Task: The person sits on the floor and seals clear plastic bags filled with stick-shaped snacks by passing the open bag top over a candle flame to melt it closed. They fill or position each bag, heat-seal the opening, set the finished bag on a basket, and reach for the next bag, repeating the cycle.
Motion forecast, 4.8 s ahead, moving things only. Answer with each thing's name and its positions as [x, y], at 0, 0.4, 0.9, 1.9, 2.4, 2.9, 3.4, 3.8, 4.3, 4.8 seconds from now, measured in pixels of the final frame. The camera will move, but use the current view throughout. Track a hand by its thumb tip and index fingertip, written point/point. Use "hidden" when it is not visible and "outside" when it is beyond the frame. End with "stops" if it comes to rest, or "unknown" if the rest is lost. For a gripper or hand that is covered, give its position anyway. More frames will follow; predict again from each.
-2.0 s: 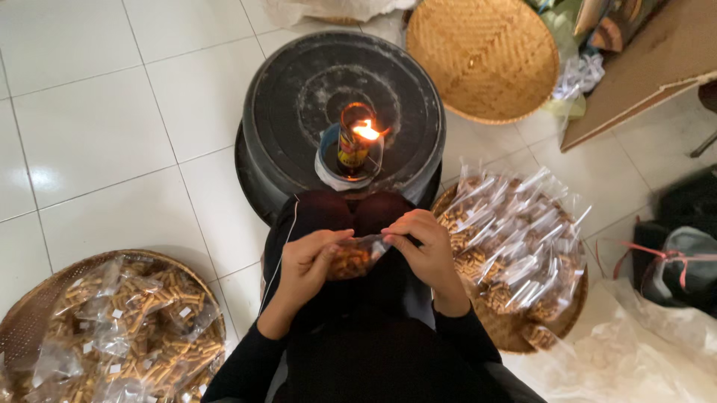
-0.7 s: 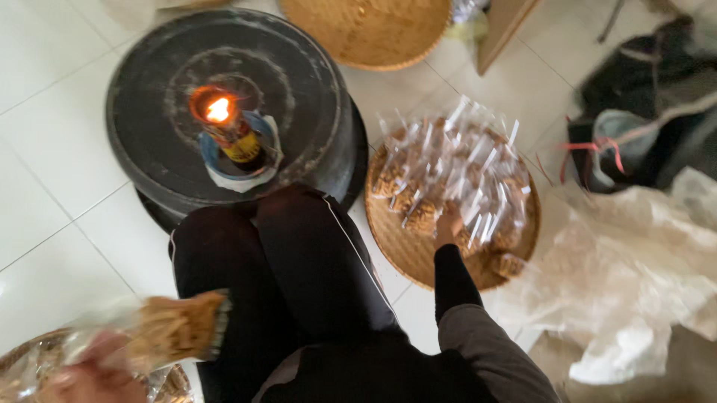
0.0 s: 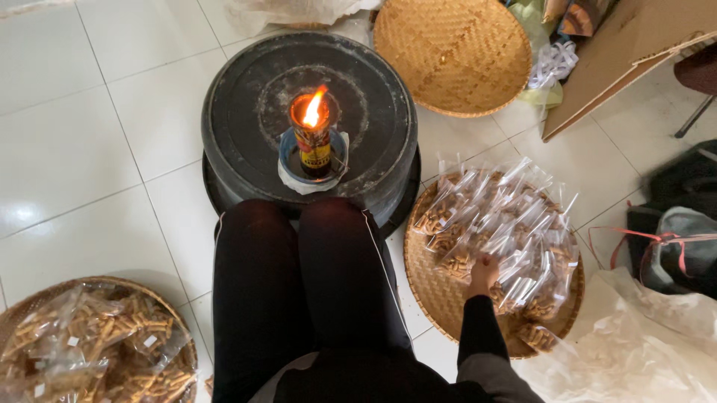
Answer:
clear plastic bag of stick snacks: [464, 260] [462, 244] [381, 271] [328, 262] [353, 271] [336, 271] [332, 280] [320, 318] [330, 295] [324, 303]
left hand: [63, 386]/[46, 398] [172, 292]/[135, 285] [360, 281]/[362, 247] [312, 225]/[365, 207] [308, 230]/[345, 221] [300, 242]/[305, 233] [307, 278]/[303, 252] [297, 311]/[295, 302] [312, 257]/[315, 249] [319, 256]/[312, 258]
right hand: [481, 244]/[484, 243] [485, 246]/[488, 246] [423, 241]/[387, 228] [353, 270]/[363, 230] [381, 241]/[372, 242] [371, 233]/[367, 232] [359, 267]/[357, 249] [359, 296]/[363, 292] [349, 248]/[351, 250] [332, 258]/[329, 250]

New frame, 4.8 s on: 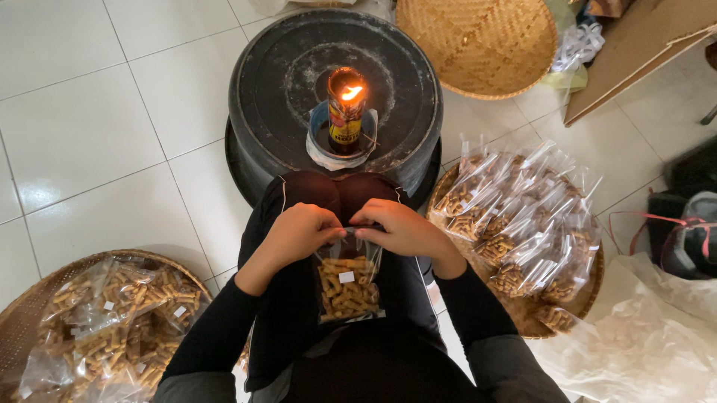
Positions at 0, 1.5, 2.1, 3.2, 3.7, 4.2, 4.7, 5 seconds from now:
clear plastic bag of stick snacks: [348, 279] [348, 287] [347, 291] [349, 294] stops
left hand: [345, 233]/[337, 235] [326, 249]/[324, 249] [354, 256]/[350, 255] [343, 259]/[339, 264] [325, 259]/[324, 263] [320, 268]/[319, 269] [343, 268]/[340, 272] [349, 267]/[344, 271]
right hand: [358, 234]/[355, 227] [367, 242]/[369, 243] [361, 250]/[364, 250] [370, 252]/[372, 251] [375, 248]/[377, 250] [374, 255]/[373, 256] [353, 264]/[359, 262] [371, 259]/[377, 258]

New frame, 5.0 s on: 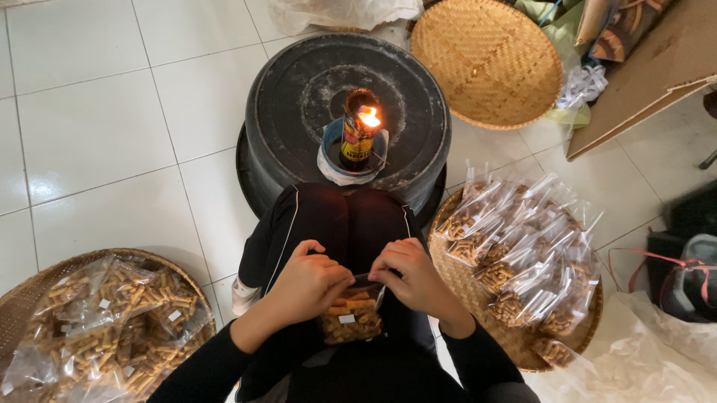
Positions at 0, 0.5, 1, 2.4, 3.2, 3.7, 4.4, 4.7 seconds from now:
clear plastic bag of stick snacks: [351, 312] [358, 291] [332, 239] [329, 194] [329, 208] [329, 195] [333, 187] [334, 187]
left hand: [350, 283]/[345, 286] [345, 258]/[343, 257] [319, 184]/[317, 183] [327, 138]/[326, 139] [324, 153]/[325, 153] [330, 142]/[330, 144] [329, 134]/[329, 136] [330, 133]/[330, 135]
right hand: [372, 276]/[378, 276] [375, 248]/[372, 229] [343, 178]/[336, 176] [357, 145]/[353, 144] [342, 153]/[337, 154] [355, 148]/[349, 146] [360, 141]/[357, 140] [363, 141]/[358, 137]

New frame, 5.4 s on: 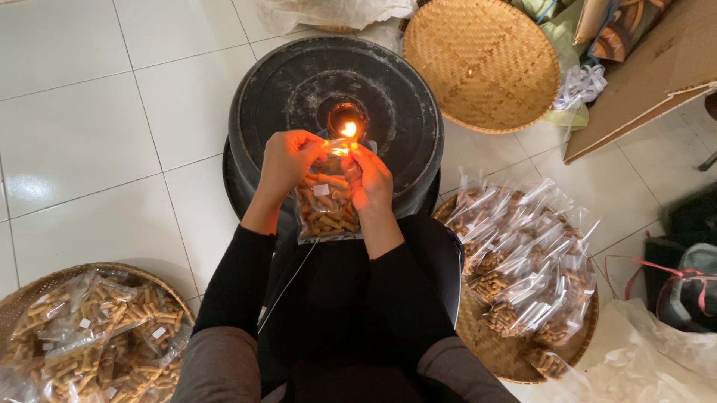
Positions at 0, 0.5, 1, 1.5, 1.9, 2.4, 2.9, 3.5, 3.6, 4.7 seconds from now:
clear plastic bag of stick snacks: [328, 196] [332, 195] [332, 195] [339, 194] [343, 194] [348, 193] [353, 190] [351, 192] [352, 192] [359, 190]
right hand: [359, 149]/[354, 146] [361, 148]/[357, 146] [359, 145]/[354, 145] [368, 142]/[363, 140] [371, 142]/[367, 140] [377, 141]/[374, 140] [381, 139]/[379, 139] [377, 140]/[374, 137] [377, 140]/[374, 137] [386, 136]/[383, 137]

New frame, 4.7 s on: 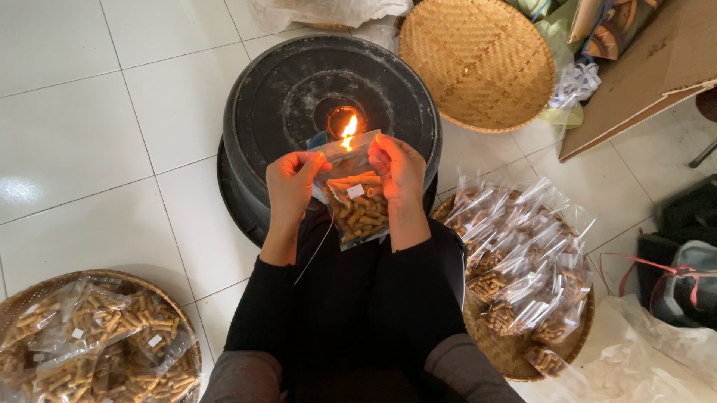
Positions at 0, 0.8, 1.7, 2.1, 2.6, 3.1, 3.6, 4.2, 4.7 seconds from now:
clear plastic bag of stick snacks: [357, 193] [366, 191] [374, 188] [380, 188] [385, 186] [387, 185] [383, 183] [377, 183] [371, 185]
left hand: [316, 155]/[322, 158] [326, 154]/[330, 157] [336, 153]/[339, 153] [343, 151]/[346, 151] [349, 149]/[351, 150] [350, 150]/[352, 149] [346, 149]/[350, 147] [337, 152]/[342, 152] [329, 154]/[333, 154]
right hand: [384, 137]/[381, 138] [394, 136]/[392, 135] [408, 136]/[405, 135] [417, 136]/[413, 136] [423, 135]/[419, 135] [425, 134]/[423, 134] [421, 131]/[419, 131] [411, 130]/[409, 128] [402, 130]/[400, 128]

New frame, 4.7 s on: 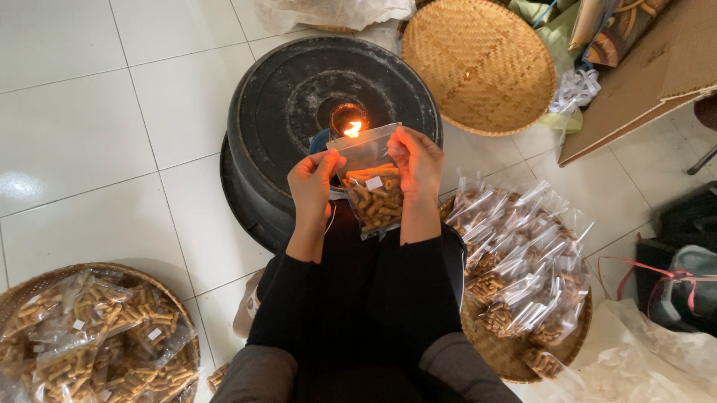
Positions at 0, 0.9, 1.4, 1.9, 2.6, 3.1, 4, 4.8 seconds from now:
clear plastic bag of stick snacks: [372, 184] [357, 192] [351, 196] [350, 197] [368, 188] [378, 187] [398, 187] [376, 266]
left hand: [331, 153]/[335, 152] [314, 164]/[318, 167] [306, 171]/[310, 173] [304, 175]/[308, 175] [329, 156]/[332, 158] [339, 153]/[344, 154] [361, 151]/[366, 153] [347, 235]/[349, 237]
right hand: [403, 130]/[401, 129] [384, 135]/[381, 135] [376, 141]/[373, 137] [374, 141]/[370, 139] [400, 135]/[397, 135] [411, 136]/[408, 135] [435, 140]/[433, 140] [421, 247]/[441, 223]

